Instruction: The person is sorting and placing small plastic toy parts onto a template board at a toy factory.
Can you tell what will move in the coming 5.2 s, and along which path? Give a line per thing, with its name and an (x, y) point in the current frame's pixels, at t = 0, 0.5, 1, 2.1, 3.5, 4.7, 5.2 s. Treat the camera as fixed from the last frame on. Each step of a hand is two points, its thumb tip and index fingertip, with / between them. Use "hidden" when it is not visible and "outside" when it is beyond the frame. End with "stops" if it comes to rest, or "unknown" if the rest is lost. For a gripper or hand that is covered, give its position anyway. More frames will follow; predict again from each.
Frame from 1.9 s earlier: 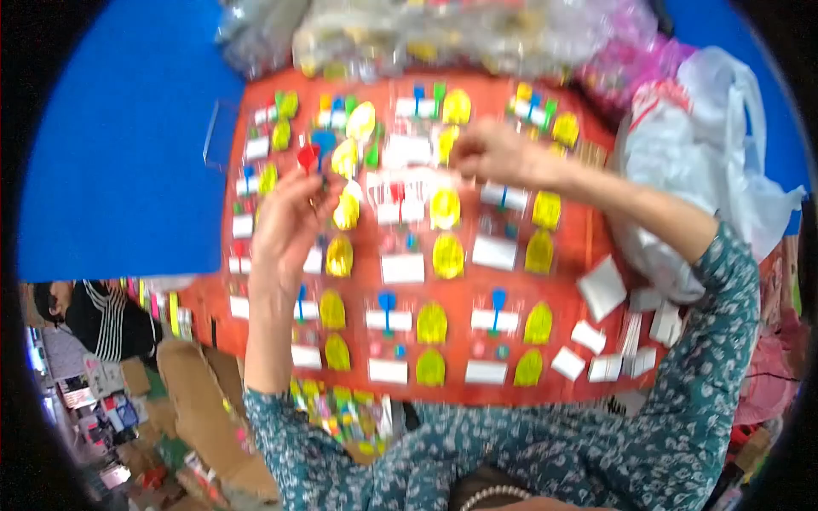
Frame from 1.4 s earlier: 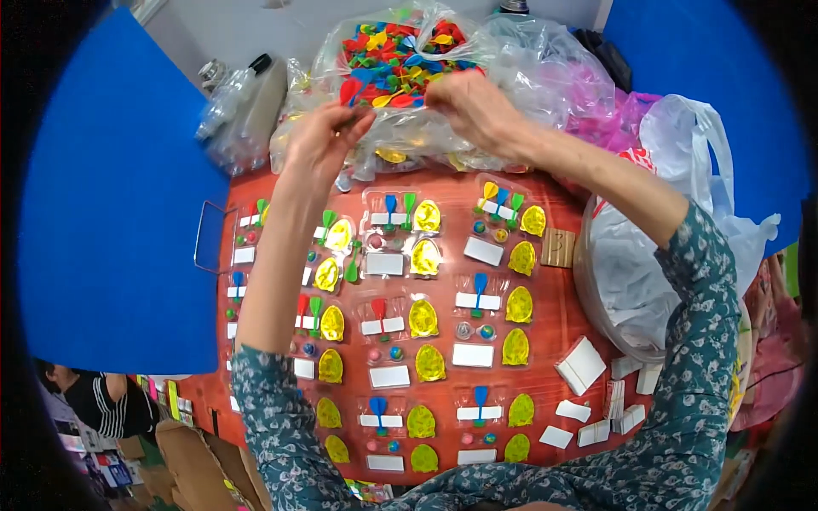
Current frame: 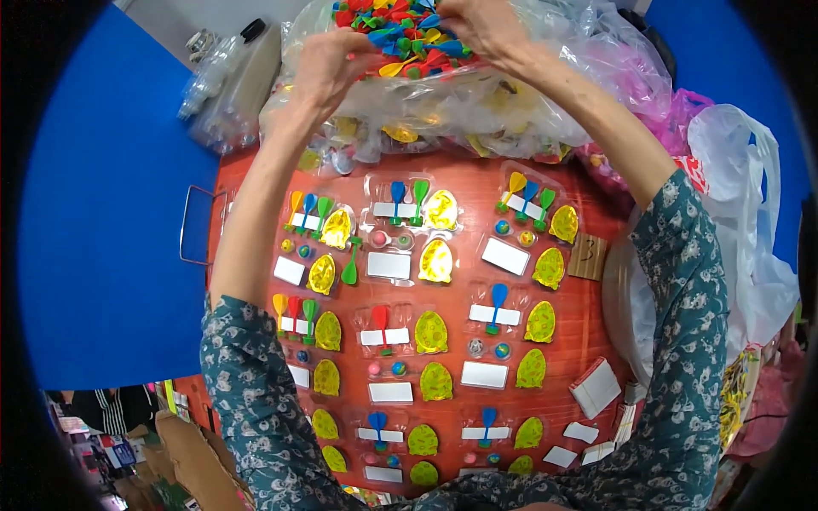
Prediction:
bunch of yellow and green darts: hidden (377, 39) (342, 48) (348, 17) (341, 24) (351, 22) (319, 41)
left hand: (377, 58)/(370, 50) (372, 41)/(368, 39) (331, 51)/(327, 42) (351, 3)/(355, 5) (352, 7)/(353, 7) (368, 31)/(355, 22) (340, 35)/(343, 34)
right hand: (450, 18)/(453, 19) outside (389, 9)/outside (440, 2)/outside (360, 7)/outside outside outside

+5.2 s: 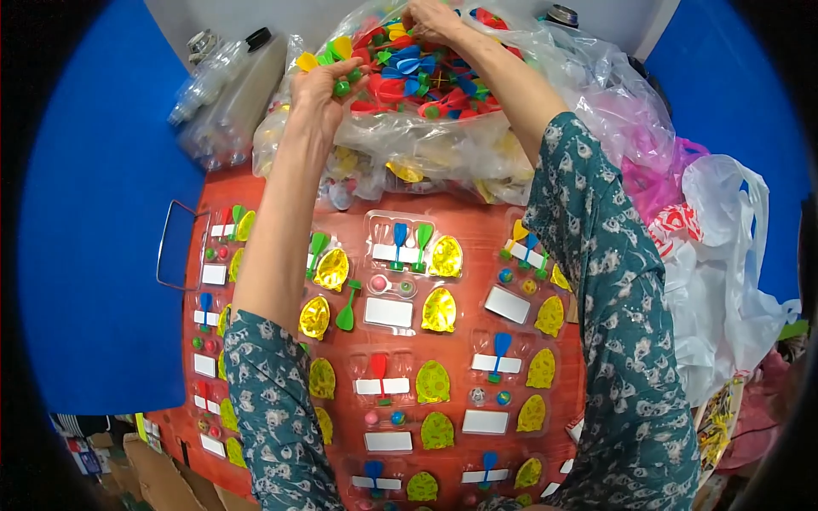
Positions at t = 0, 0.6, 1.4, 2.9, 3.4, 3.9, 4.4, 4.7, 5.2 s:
bunch of yellow and green darts: (329, 61) (374, 35) (386, 8) hidden (212, 395) (216, 375) (234, 396) (276, 381) (283, 366)
yellow toy dart: hidden hidden hidden (414, 221) (362, 248) (358, 241) (450, 224) (415, 227) (381, 238)
left hand: (352, 58)/(353, 58) (383, 51)/(365, 46) (394, 21)/(382, 23) (236, 164)/(247, 154) (206, 389)/(218, 382) (218, 375)/(225, 349) (240, 401)/(244, 371) (281, 390)/(286, 358) (288, 373)/(300, 346)
right hand: (411, 27)/(412, 26) (400, 17)/(408, 15) (427, 36)/(428, 31) (420, 191)/(407, 185) (360, 224)/(359, 219) (355, 214)/(355, 211) (449, 200)/(442, 198) (410, 206)/(409, 202) (375, 214)/(373, 207)

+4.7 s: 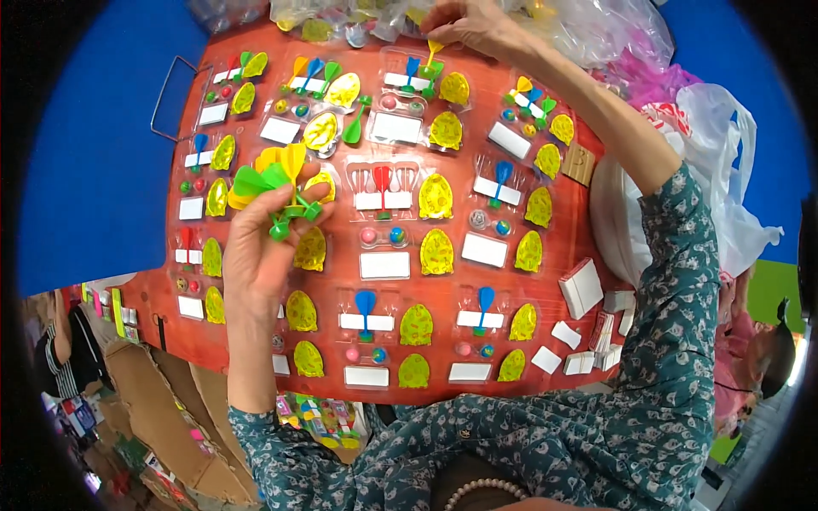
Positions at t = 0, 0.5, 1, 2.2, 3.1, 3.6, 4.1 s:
bunch of yellow and green darts: (275, 185) (285, 169) (295, 162) (267, 177) (252, 190) (340, 202) (435, 192)
green toy dart: (357, 123) (357, 123) (357, 123) (356, 128) (379, 101) (526, 165) (524, 183)
yellow toy dart: (433, 54) (393, 68) stops
left hand: (281, 191)/(288, 164) (291, 171)/(305, 151) (302, 160)/(320, 144) (271, 180)/(282, 161) (250, 193)/(261, 173) (347, 209)/(361, 195) (457, 201)/(466, 195)
right hand: (431, 35)/(429, 34) (390, 47)/(388, 43) (396, 48)/(393, 49) (357, 120)/(358, 116) (376, 97)/(367, 83) (525, 157)/(530, 160) (521, 183)/(533, 174)

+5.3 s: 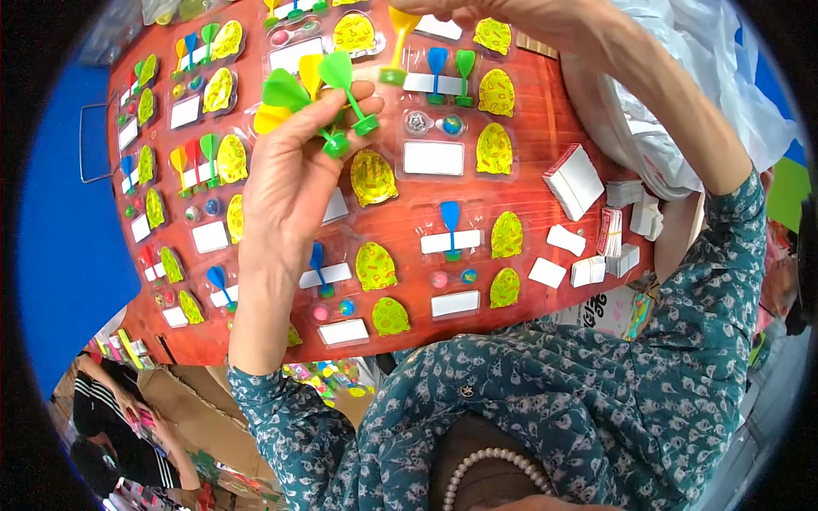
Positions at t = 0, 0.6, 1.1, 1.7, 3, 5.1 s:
bunch of yellow and green darts: (313, 100) (318, 98) (319, 103) (340, 154) (397, 258) (392, 245)
yellow toy dart: (400, 41) (408, 74) (400, 73) stops
yellow toy dart: (311, 74) (317, 74) (320, 78) (346, 124) (468, 206) (419, 233)
green toy dart: (346, 89) (350, 90) (353, 94) (384, 149) (427, 256) (471, 200)
green toy dart: hidden hidden hidden hidden (385, 261) (391, 245)
left hand: (324, 96)/(345, 84) (329, 95)/(347, 82) (342, 103)/(360, 85) (371, 145)/(378, 118) (421, 252)/(427, 234) (428, 232)/(430, 207)
right hand: (390, 7)/(407, 14) (406, 41)/(418, 24) (380, 24)/(389, 27) (321, 102)/(347, 92) (457, 180)/(478, 169) (471, 176)/(463, 176)

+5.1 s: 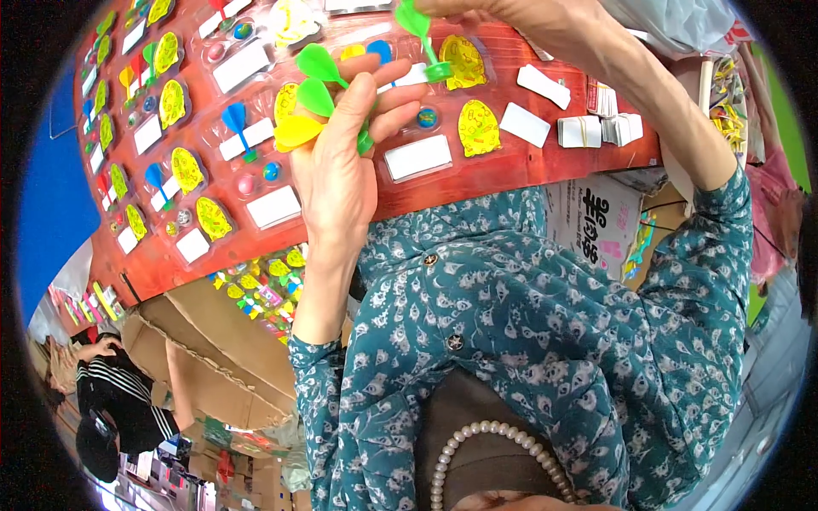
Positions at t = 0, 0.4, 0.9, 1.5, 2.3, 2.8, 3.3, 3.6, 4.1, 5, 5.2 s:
bunch of yellow and green darts: (320, 100) (343, 86) (346, 78) (283, 132) (175, 52) (182, 45) (171, 47) (171, 48) (174, 39) hidden hidden
green toy dart: (422, 36) (422, 62) stops
green toy dart: (321, 66) (353, 60) (356, 47) (294, 87) outside outside outside stops
yellow toy dart: (298, 132) (329, 115) (329, 111) (263, 161) (160, 64) (166, 58) (140, 62) (159, 45) (149, 41) (200, 12) (218, 11)
green toy dart: (317, 100) (346, 89) (342, 83) (269, 141) (165, 55) (175, 44) (163, 57) (161, 72) (165, 49) (167, 98) (175, 83)
left hand: (362, 73)/(372, 57) (381, 75)/(393, 68) (386, 67)/(398, 60) (311, 112)/(336, 94) (213, 28)/(213, 12) (222, 18)/(222, 6) (209, 23)/(210, 2) (198, 38)/(209, 27) (199, 33)/(207, 19) (201, 74)/(206, 58) (209, 64)/(214, 52)
right hand: (417, 6)/(410, 14) (427, 36)/(437, 33) (372, 36)/(366, 29) (291, 68)/(291, 58) outside outside (132, 61)/(152, 25) unknown

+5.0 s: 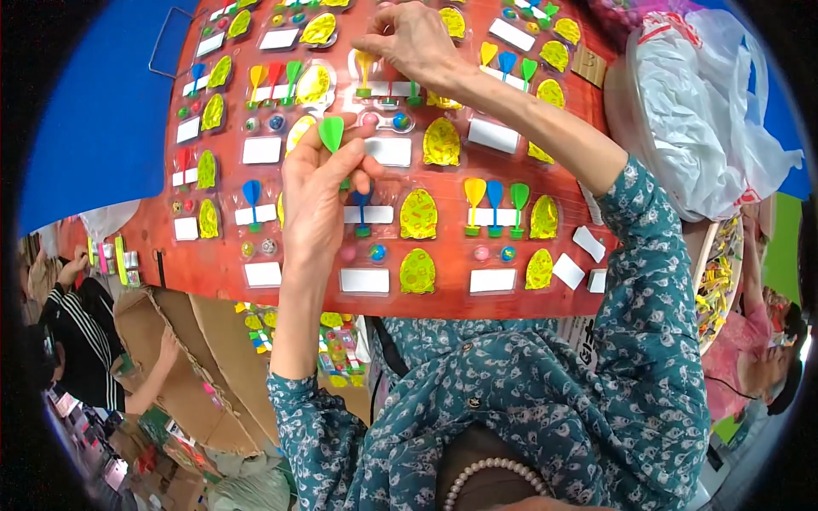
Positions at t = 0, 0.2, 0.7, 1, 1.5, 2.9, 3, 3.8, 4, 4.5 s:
yellow toy dart: (364, 70) (369, 74) (367, 87) hidden hidden (373, 70) stops
green toy dart: (334, 143) (343, 134) (342, 125) (338, 114) (348, 136) (398, 209) (384, 222) (387, 203) stops
left hand: (360, 137)/(359, 120) (367, 131)/(365, 118) (366, 124)/(368, 112) (356, 129)/(368, 125) (317, 164)/(325, 148) (407, 289)/(371, 236) (403, 293)/(367, 242) (401, 34)/outside outside unknown
right hand: (367, 34)/(386, 30) (364, 49)/(378, 44) (355, 69)/(360, 62) (331, 118)/(339, 100) (340, 105)/(348, 97) (387, 189)/(386, 179) (382, 193)/(382, 184) unknown

